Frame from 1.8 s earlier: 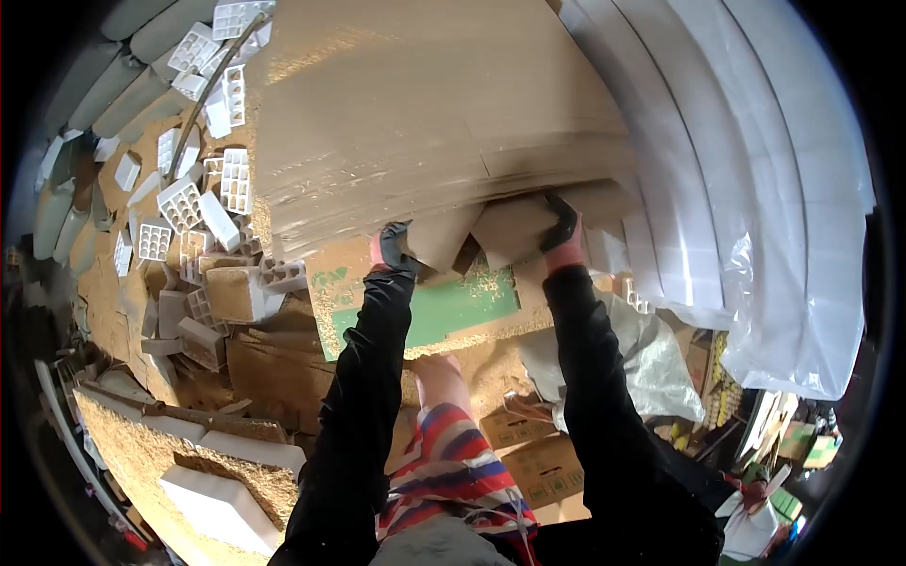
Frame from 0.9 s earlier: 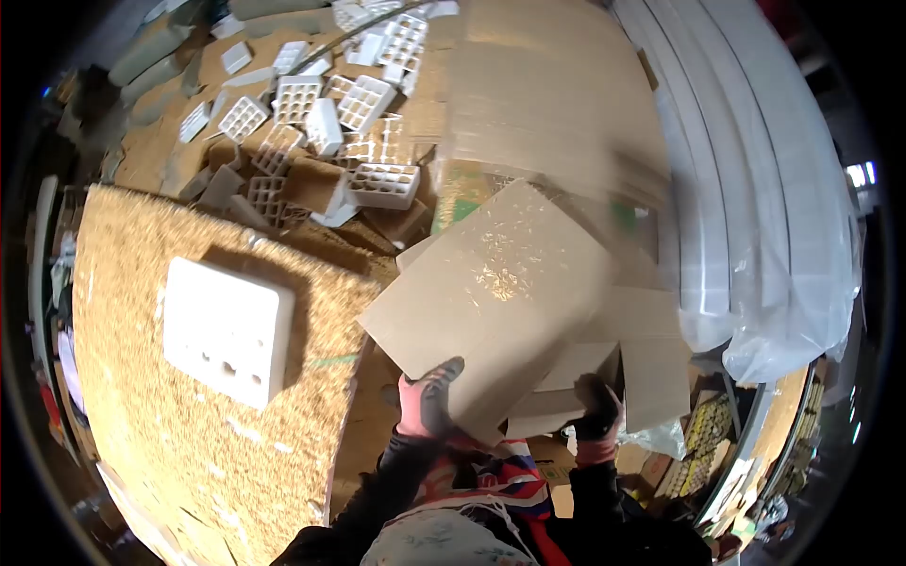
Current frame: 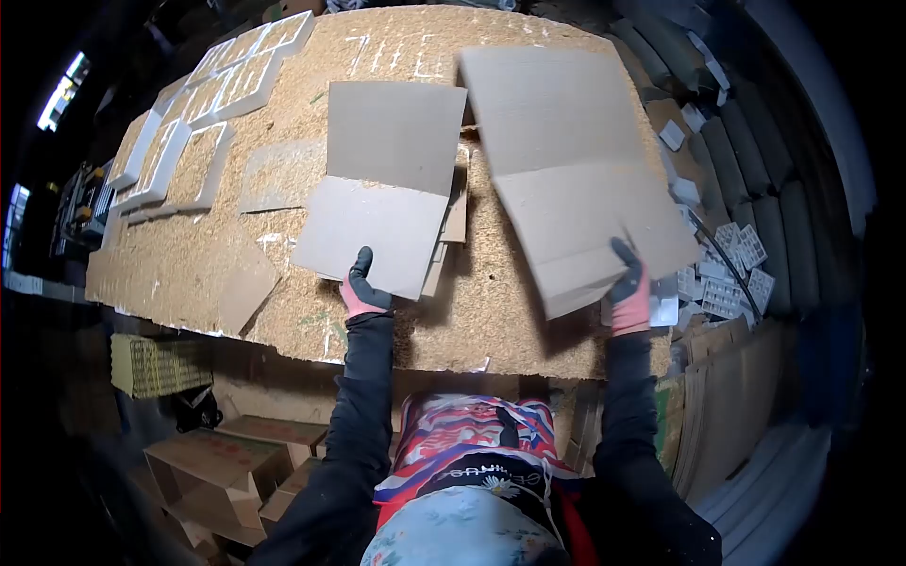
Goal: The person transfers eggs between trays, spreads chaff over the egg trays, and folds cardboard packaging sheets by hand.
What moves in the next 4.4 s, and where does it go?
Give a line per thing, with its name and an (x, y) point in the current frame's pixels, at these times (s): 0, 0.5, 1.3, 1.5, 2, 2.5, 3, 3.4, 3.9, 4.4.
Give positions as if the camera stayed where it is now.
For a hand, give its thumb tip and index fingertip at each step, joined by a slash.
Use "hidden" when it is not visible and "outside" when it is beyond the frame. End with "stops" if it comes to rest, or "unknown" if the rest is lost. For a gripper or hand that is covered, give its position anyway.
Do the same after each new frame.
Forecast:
bundle of small cardboard sheets: (385, 195) (433, 196) (412, 224) (360, 224) (398, 256) (321, 258) (395, 249) (363, 205) (299, 227) (270, 189)
left hand: (371, 256)/(376, 248) (374, 298)/(360, 266) (349, 304)/(343, 290) (318, 304)/(315, 290) (338, 354)/(342, 328) (308, 312)/(309, 294) (367, 292)/(358, 273) (304, 235)/(300, 199) (248, 248)/(246, 216) (246, 210)/(259, 180)
right hand: (624, 246)/(614, 232) (488, 231)/(474, 223) (537, 223)/(547, 219) (624, 141)/(621, 143) (503, 187)/(509, 182) (598, 131)/(589, 133) (470, 287)/(482, 254) (450, 173)/(436, 153) (470, 143)/(458, 138) (301, 142)/(304, 140)

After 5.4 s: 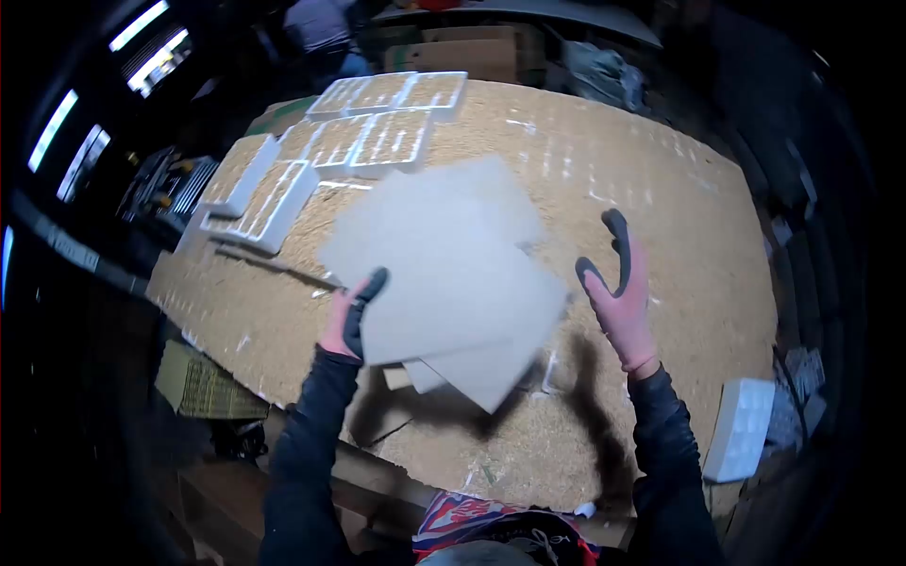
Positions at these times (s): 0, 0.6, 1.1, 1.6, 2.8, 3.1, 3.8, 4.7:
bundle of small cardboard sheets: (442, 269) hidden hidden hidden hidden hidden hidden (358, 127)
bundle of creased cardboard sheets: hidden hidden hidden (773, 534) (790, 455) (774, 481) (822, 436) (683, 397)
left hand: (389, 317)/(382, 274) (789, 345)/(788, 331) (755, 470)/(752, 462) (763, 465)/(764, 462) (801, 463)/(796, 458) (768, 486)/(771, 483) (826, 435)/(811, 430) (633, 446)/(620, 439)
right hand: (583, 279)/(611, 226) (722, 535)/(733, 523) (725, 553)/(727, 548) unknown

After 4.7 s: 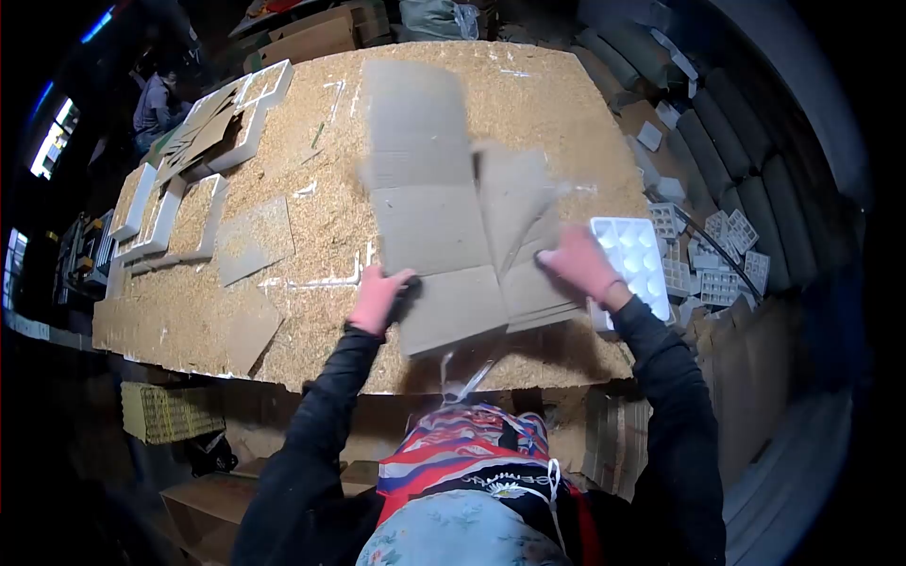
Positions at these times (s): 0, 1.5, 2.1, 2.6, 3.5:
bundle of creased cardboard sheets: (460, 226) (445, 266) (298, 205) (347, 242) hidden
left hand: (420, 284)/(415, 285) (376, 236)/(384, 207) (231, 195)/(233, 168) (240, 282)/(247, 275) (644, 165)/(646, 155)
right hand: (540, 261)/(551, 256) (597, 275)/(562, 251) (592, 283)/(562, 232) (459, 195)/(452, 186) (672, 371)/(670, 363)

